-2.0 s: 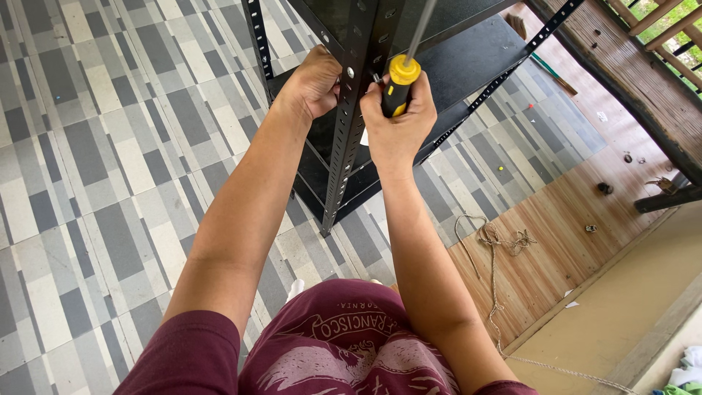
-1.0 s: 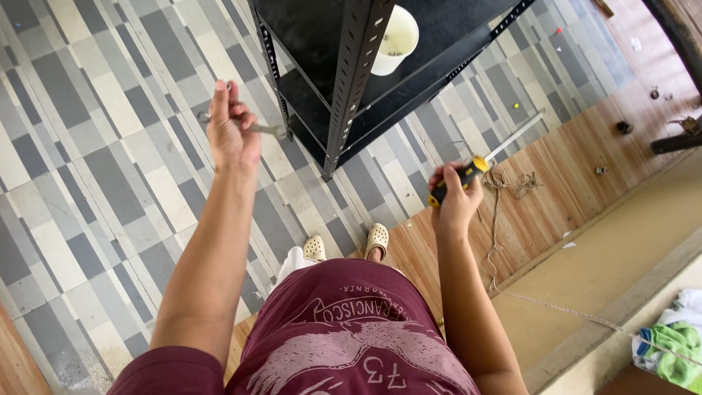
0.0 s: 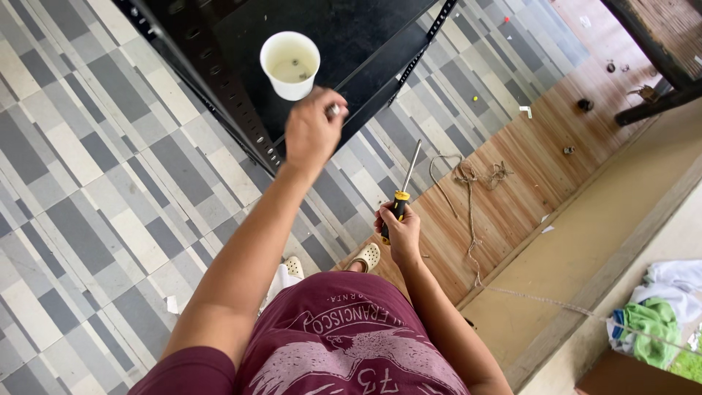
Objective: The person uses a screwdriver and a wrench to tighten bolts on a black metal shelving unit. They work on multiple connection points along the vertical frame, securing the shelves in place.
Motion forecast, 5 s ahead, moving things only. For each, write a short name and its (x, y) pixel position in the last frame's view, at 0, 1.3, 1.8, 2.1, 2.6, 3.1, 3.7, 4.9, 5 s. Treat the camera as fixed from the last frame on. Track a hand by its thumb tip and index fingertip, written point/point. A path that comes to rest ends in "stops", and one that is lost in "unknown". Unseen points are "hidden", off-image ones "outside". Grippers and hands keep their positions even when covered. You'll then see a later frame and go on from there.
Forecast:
yellow and black screwdriver: (401, 196) (541, 141) (571, 138) (556, 120) (529, 124) (501, 145) (506, 127) (483, 97) (475, 103)
silver combination wrench: (331, 112) (467, 65) (507, 73) (489, 80) (460, 88) (443, 106) (423, 119) (452, 130) (455, 139)
flat metal corner bracket: (526, 110) (526, 110) (526, 110) (526, 110) (526, 110) (526, 110) (459, 101) (479, 84) (482, 90)
left hand: (343, 107)/(340, 104) (491, 59)/(491, 58) (527, 68)/(527, 68) (507, 72)/(505, 73) (471, 83)/(472, 83) (455, 107)/(454, 108) (432, 123)/(430, 120) (455, 115)/(453, 117) (456, 123)/(453, 124)
right hand: (383, 207)/(383, 208) (526, 135)/(523, 139) (556, 131)/(555, 135) (547, 112)/(542, 119) (518, 117)/(520, 119) (497, 146)/(501, 148) (501, 128)/(503, 129) (476, 105)/(473, 105) (471, 113)/(468, 112)

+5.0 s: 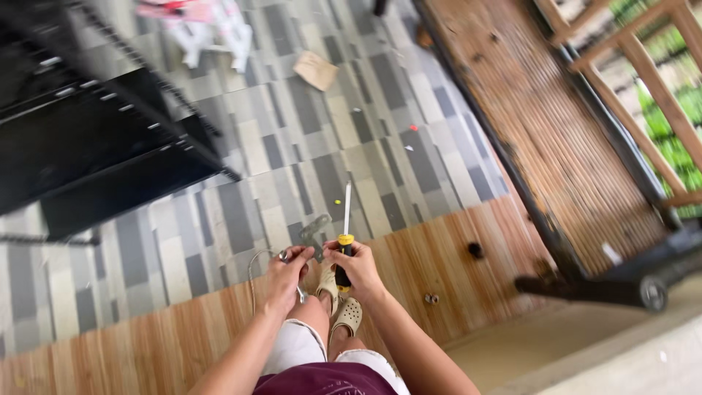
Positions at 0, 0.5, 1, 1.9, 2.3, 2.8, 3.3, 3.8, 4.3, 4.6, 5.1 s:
yellow and black screwdriver: (346, 240) (144, 277) outside outside outside outside outside outside outside outside outside
silver combination wrench: (293, 278) (116, 349) outside outside outside outside outside outside outside outside outside
flat metal corner bracket: (314, 232) (90, 300) outside outside outside outside outside outside outside hidden hidden
left hand: (310, 253)/(310, 252) (119, 311)/(126, 306) outside outside outside outside outside outside outside outside outside
right hand: (328, 253)/(327, 247) (128, 305)/(132, 297) outside outside outside outside outside outside outside outside outside

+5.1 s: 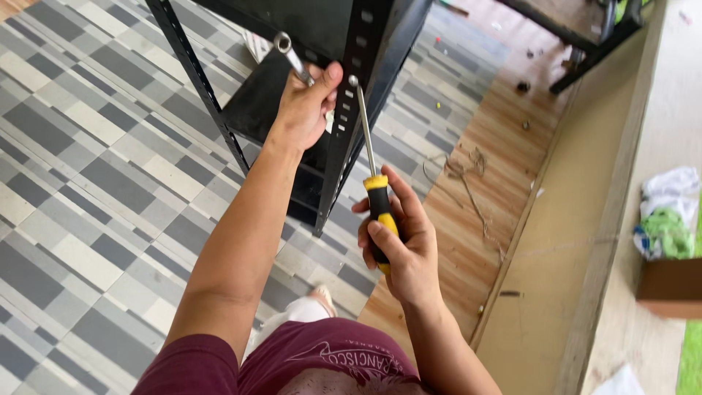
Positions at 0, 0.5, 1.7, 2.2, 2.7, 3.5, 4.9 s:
yellow and black screwdriver: (376, 183) (328, 167) (306, 161) (310, 155) (316, 145) (300, 152) (286, 152)
silver combination wrench: (306, 77) (298, 64) (313, 72) (307, 72) (310, 72) (305, 67) (305, 74)
silver shelf bolt: (353, 80) (353, 80) (353, 76) (352, 72) (350, 70) (347, 67) (336, 71)
left hand: (335, 67)/(317, 91) (325, 59)/(317, 89) (333, 69)/(316, 103) (329, 66)/(316, 104) (328, 66)/(328, 100) (325, 62)/(309, 96) (327, 67)/(314, 102)
right hand: (374, 224)/(387, 166) (314, 207)/(344, 155) (286, 197)/(325, 155) (292, 190)/(331, 141) (308, 184)/(306, 122) (284, 189)/(317, 171) (276, 197)/(292, 162)

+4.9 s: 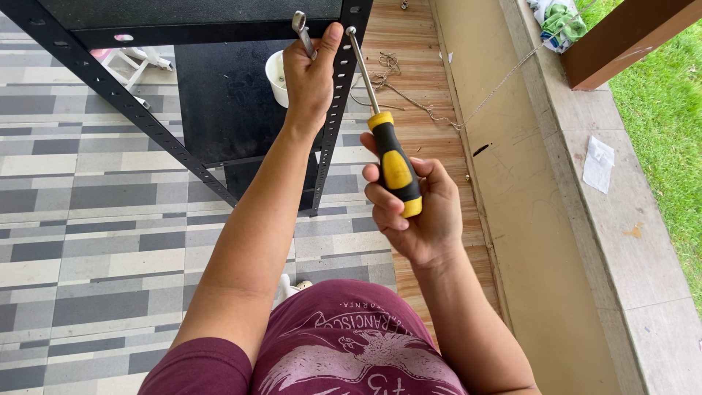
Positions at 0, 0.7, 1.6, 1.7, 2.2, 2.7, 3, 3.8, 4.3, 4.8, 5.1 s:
left hand: (334, 32)/(328, 76) (336, 30)/(333, 73) (338, 31)/(337, 75) (339, 33)/(336, 76) (338, 32)/(339, 74) (339, 30)/(338, 74) (342, 29)/(346, 68) stops
right hand: (405, 161)/(380, 129) (421, 162)/(399, 124) (399, 162)/(362, 135) (405, 159)/(382, 131) (394, 166)/(378, 138) (378, 177)/(390, 135) (384, 159)/(389, 123) (433, 157)/(424, 107) (402, 159)/(394, 132) (428, 172)/(397, 132) (428, 159)/(398, 112)

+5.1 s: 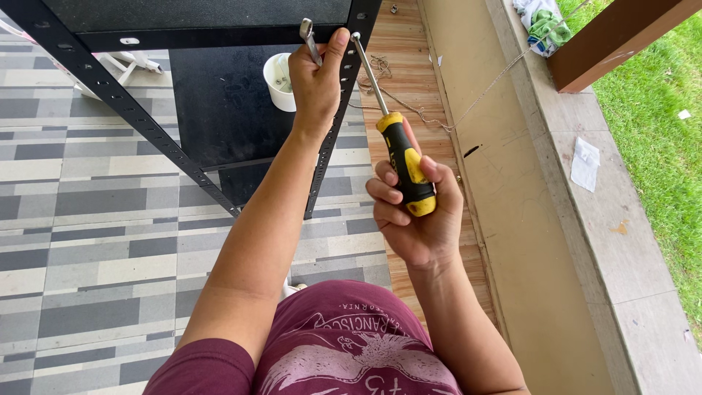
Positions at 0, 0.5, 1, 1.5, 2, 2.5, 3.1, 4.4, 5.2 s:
yellow and black screwdriver: (389, 122) (396, 111) (370, 126) (389, 104) (380, 111) (385, 115) (377, 122) (382, 121) (370, 124)
silver combination wrench: (317, 58) (312, 56) (303, 57) (303, 57) (304, 56) (300, 54) (301, 58) (298, 62) (292, 57)
silver shelf bolt: (355, 36) (349, 34) (339, 34) (340, 35) (342, 32) (338, 32) (338, 34) (334, 38) (333, 37)
left hand: (342, 34)/(346, 71) (336, 32)/(339, 74) (325, 33)/(324, 74) (327, 32)/(328, 74) (328, 32)/(331, 71) (324, 33)/(329, 67) (325, 34)/(324, 73) (319, 36)/(317, 78) (317, 30)/(324, 57)
right hand: (429, 159)/(397, 115) (423, 156)/(463, 126) (372, 173)/(384, 142) (408, 158)/(434, 117) (428, 175)/(435, 131) (440, 167)/(413, 136) (382, 180)/(410, 128) (387, 163)/(398, 122) (395, 146)/(363, 135)

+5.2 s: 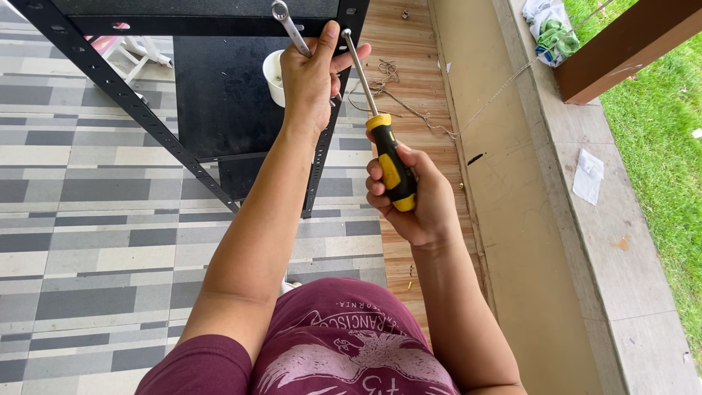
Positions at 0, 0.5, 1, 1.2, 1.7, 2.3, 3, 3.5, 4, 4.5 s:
yellow and black screwdriver: (378, 122) (378, 122) (370, 127) (390, 118) (382, 121) (389, 118) (393, 112) (407, 95) (408, 78) (405, 82)
left hand: (332, 25)/(337, 52) (329, 25)/(336, 52) (328, 26)/(333, 54) (329, 23)/(333, 55) (331, 27)/(343, 47) (329, 24)/(343, 40) (328, 23)/(340, 43) (326, 23)/(338, 38) stops
right hand: (402, 145)/(371, 132) (381, 163)/(405, 116) (374, 159)/(373, 124) (398, 156)/(399, 105) (400, 142)/(391, 117) (382, 152)/(394, 105) (443, 142)/(396, 111) (441, 129)/(447, 109) (452, 120)/(477, 102) (451, 142)/(483, 107)

